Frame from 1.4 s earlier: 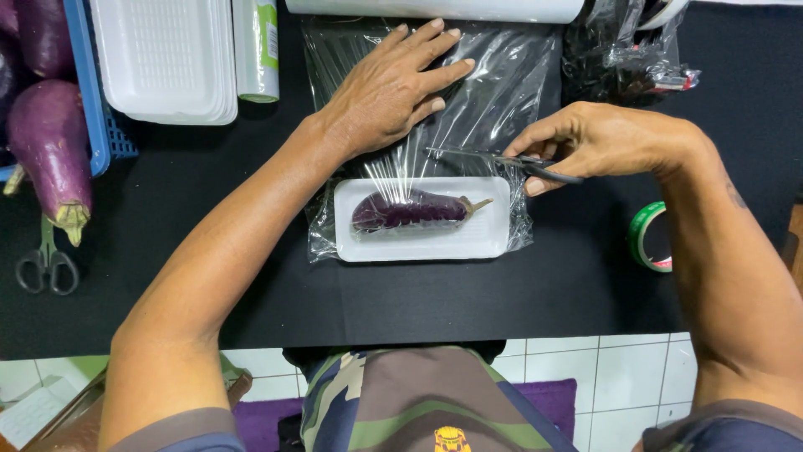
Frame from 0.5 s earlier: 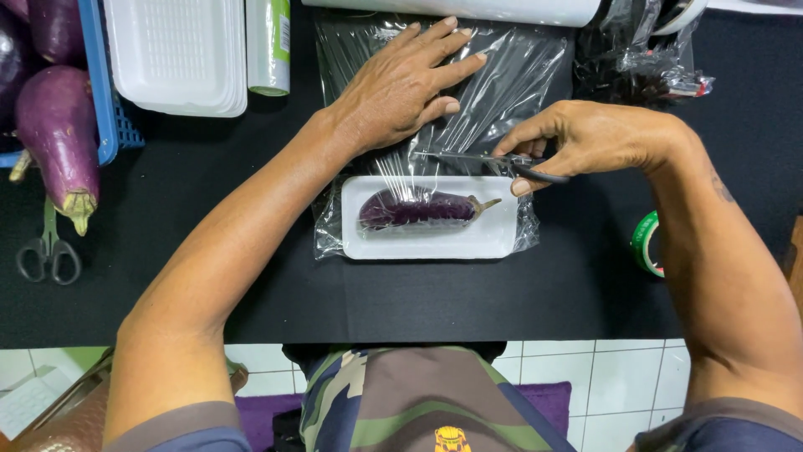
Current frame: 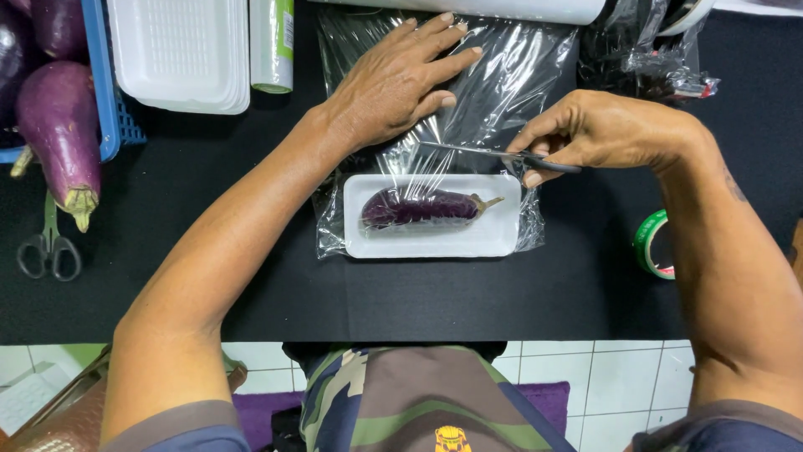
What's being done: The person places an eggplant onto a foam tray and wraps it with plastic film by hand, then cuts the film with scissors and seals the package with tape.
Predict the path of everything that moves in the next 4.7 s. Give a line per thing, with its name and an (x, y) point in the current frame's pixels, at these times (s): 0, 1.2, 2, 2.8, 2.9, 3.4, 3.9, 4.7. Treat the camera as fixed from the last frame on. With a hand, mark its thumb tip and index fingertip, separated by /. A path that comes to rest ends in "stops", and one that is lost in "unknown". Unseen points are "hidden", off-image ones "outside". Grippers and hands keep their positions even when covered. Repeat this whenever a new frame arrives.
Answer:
large black-handled scissors: (512, 156) (498, 159) (479, 157) (457, 159) (457, 159) (439, 161) (418, 165) (387, 166)
left hand: (456, 97)/(475, 51) (446, 235)/(471, 221) (451, 233)/(472, 222) (453, 234)/(473, 223) (453, 235)/(473, 223) (455, 234)/(475, 225) (461, 252)/(474, 225) (463, 255)/(476, 226)
right hand: (530, 184)/(502, 168) (520, 187)/(490, 173) (497, 188)/(473, 176) (475, 191)/(453, 178) (474, 184)/(455, 178) (452, 185)/(439, 177) (428, 197)/(428, 182) (399, 196)/(408, 178)

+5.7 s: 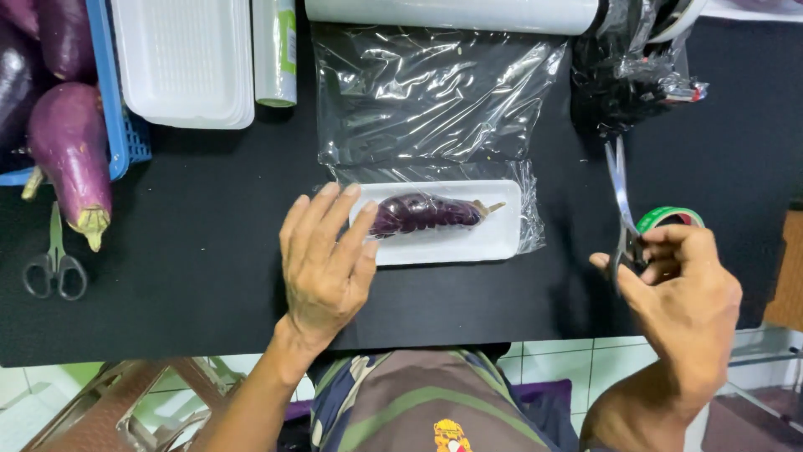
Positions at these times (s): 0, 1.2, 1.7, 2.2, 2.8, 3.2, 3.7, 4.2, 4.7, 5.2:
long roll of plastic film: (452, 13) outside (473, 19) (468, 82) (465, 87) (471, 4) (495, 8) stops
sheet of clear plastic film: (434, 211) (434, 211) (434, 211) (434, 211) (434, 211) (434, 211) (434, 211) (448, 197) (455, 196) (453, 191)
left hand: (370, 242)/(373, 207) outside (381, 10)/(384, 7) (410, 103)/(408, 50) (401, 100)/(404, 56) (407, 14)/outside (385, 84)/(375, 41) (366, 189)/(343, 153) (368, 180)/(342, 147) (374, 173)/(349, 136)
right hand: (599, 261)/(651, 240) (571, 0)/outside (569, 29)/(568, 29) (536, 102)/(542, 65) (528, 109)/(522, 69) (526, 31)/outside (577, 151)/(588, 140) (542, 154)/(549, 148) (548, 154)/(550, 156) (552, 141)/(552, 150)

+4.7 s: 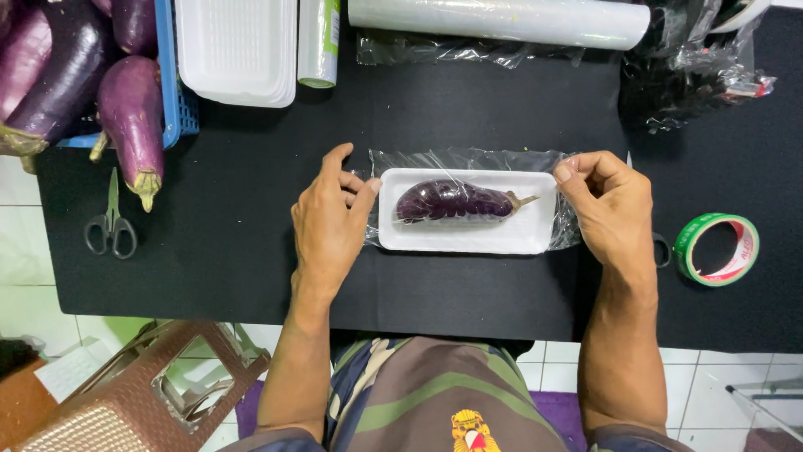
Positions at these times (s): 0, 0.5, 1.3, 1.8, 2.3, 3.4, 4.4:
sheet of clear plastic film: (467, 201) (464, 198) (460, 296) (462, 294) (465, 296) (450, 280) (447, 288)
white foam tray: (467, 211) (467, 211) (467, 211) (467, 211) (467, 211) (460, 228) (456, 242)
small purple eggplant: (454, 201) (454, 201) (454, 201) (454, 201) (454, 201) (447, 214) (437, 230)
left hand: (373, 183)/(351, 149) (378, 177)/(358, 139) (353, 352)/(367, 358) (360, 344)/(366, 351) (375, 349)/(370, 344) (367, 194)/(368, 182) (371, 197)/(365, 189)
right hand: (559, 167)/(562, 169) (563, 154)/(563, 163) (548, 359)/(546, 354) (551, 366)/(548, 362) (582, 354)/(586, 352) (496, 216)/(497, 179) (451, 243)/(434, 207)

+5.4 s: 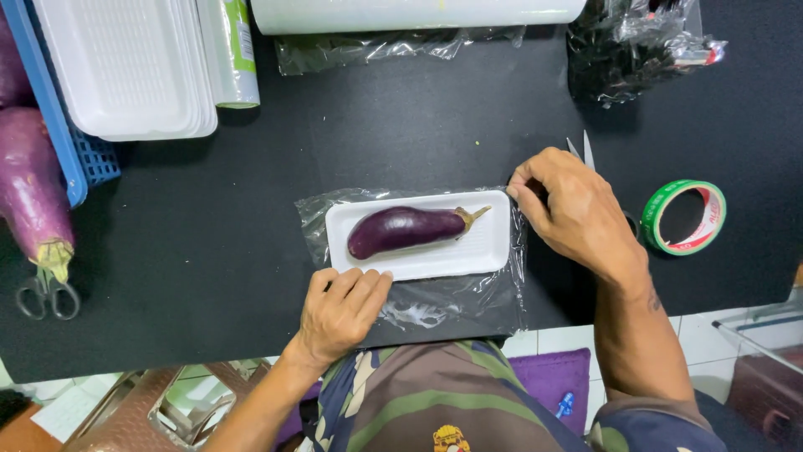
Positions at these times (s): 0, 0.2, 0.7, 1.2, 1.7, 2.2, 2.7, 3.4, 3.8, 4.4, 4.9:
sheet of clear plastic film: (420, 282) (421, 283) (422, 279) (420, 272) (423, 270) (426, 270) (425, 274) (423, 273) (418, 267) stops
white foam tray: (419, 237) (419, 237) (419, 237) (419, 237) (419, 237) (419, 237) (413, 230) (416, 225) (408, 213) (407, 210) (415, 214)
small purple eggplant: (406, 230) (406, 230) (406, 230) (406, 230) (406, 230) (406, 230) (399, 217) (400, 204) (394, 200) (394, 195) (404, 200)
left hand: (384, 282)/(388, 280) (381, 285)/(386, 282) (327, 238)/(336, 223) (318, 187)/(320, 184) (323, 184)/(326, 175) (319, 200)/(329, 203) (328, 207)/(333, 210) (335, 252)/(335, 209) (361, 264)/(333, 200) (355, 252)/(336, 199) (320, 351)/(314, 340)
right hand: (514, 186)/(518, 191) (526, 180)/(526, 183) (506, 176)/(498, 166) (493, 175)/(487, 172) (495, 171)/(487, 172) (501, 173)/(495, 178) (502, 188)/(500, 190) (512, 203)/(497, 191) (511, 212)/(486, 182) (509, 211)/(486, 180) (533, 323)/(529, 315)

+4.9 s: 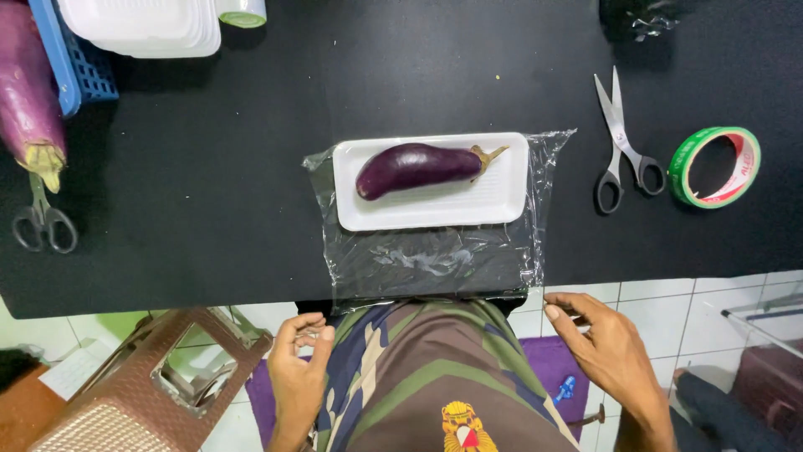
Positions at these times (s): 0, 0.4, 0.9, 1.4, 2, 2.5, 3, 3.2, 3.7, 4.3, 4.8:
sheet of clear plastic film: (435, 239) (442, 235) (451, 243) (447, 189) (448, 175) (436, 185) (437, 187) (434, 184) (431, 186) stops
left hand: (327, 330)/(321, 319) (348, 306)/(350, 304) (335, 304)/(302, 271) (345, 180)/(340, 177) (336, 151)/(338, 155) (327, 144)/(335, 148) (417, 153)/(384, 134) (407, 158)/(386, 150) (405, 152)/(394, 152) (405, 144)/(385, 153) (406, 141)/(385, 153)
right hand: (550, 307)/(545, 301) (539, 288)/(535, 289) (605, 273)/(595, 278) (609, 151)/(590, 163) (597, 116)/(592, 114) (482, 135)/(471, 108) (457, 154)/(460, 147) (459, 157)/(465, 150) (455, 147)/(463, 151) (448, 142)/(461, 150) (435, 141)/(452, 150)

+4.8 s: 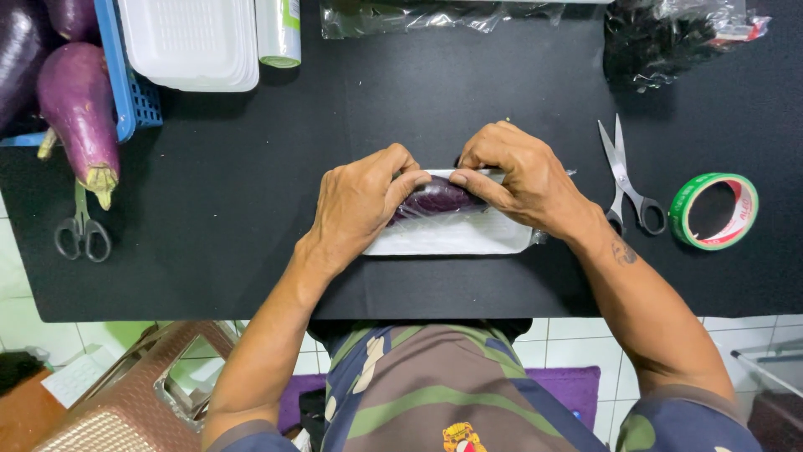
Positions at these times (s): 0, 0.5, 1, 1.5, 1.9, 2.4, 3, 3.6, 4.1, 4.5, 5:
sheet of clear plastic film: (443, 211) (444, 211) (447, 210) (446, 207) (447, 205) (446, 216) (448, 214) (448, 217) (447, 228) stops
white foam tray: (443, 212) (446, 216) (445, 213) (446, 216) (446, 214) (448, 222) (448, 220) (448, 223) (445, 233) stops
small purple eggplant: (430, 197) (433, 194) (434, 197) (436, 195) (435, 195) (439, 202) (441, 203) (438, 204) (434, 214) stops
right hand: (452, 172)/(467, 180) (457, 163)/(473, 174) (454, 167)/(468, 177) (452, 160)/(467, 171) (457, 159)/(470, 170) (459, 165)/(473, 175) (460, 165)/(472, 171) (461, 168)/(472, 175) (459, 181)/(475, 188) (464, 178)/(486, 192) (488, 207)/(494, 213)

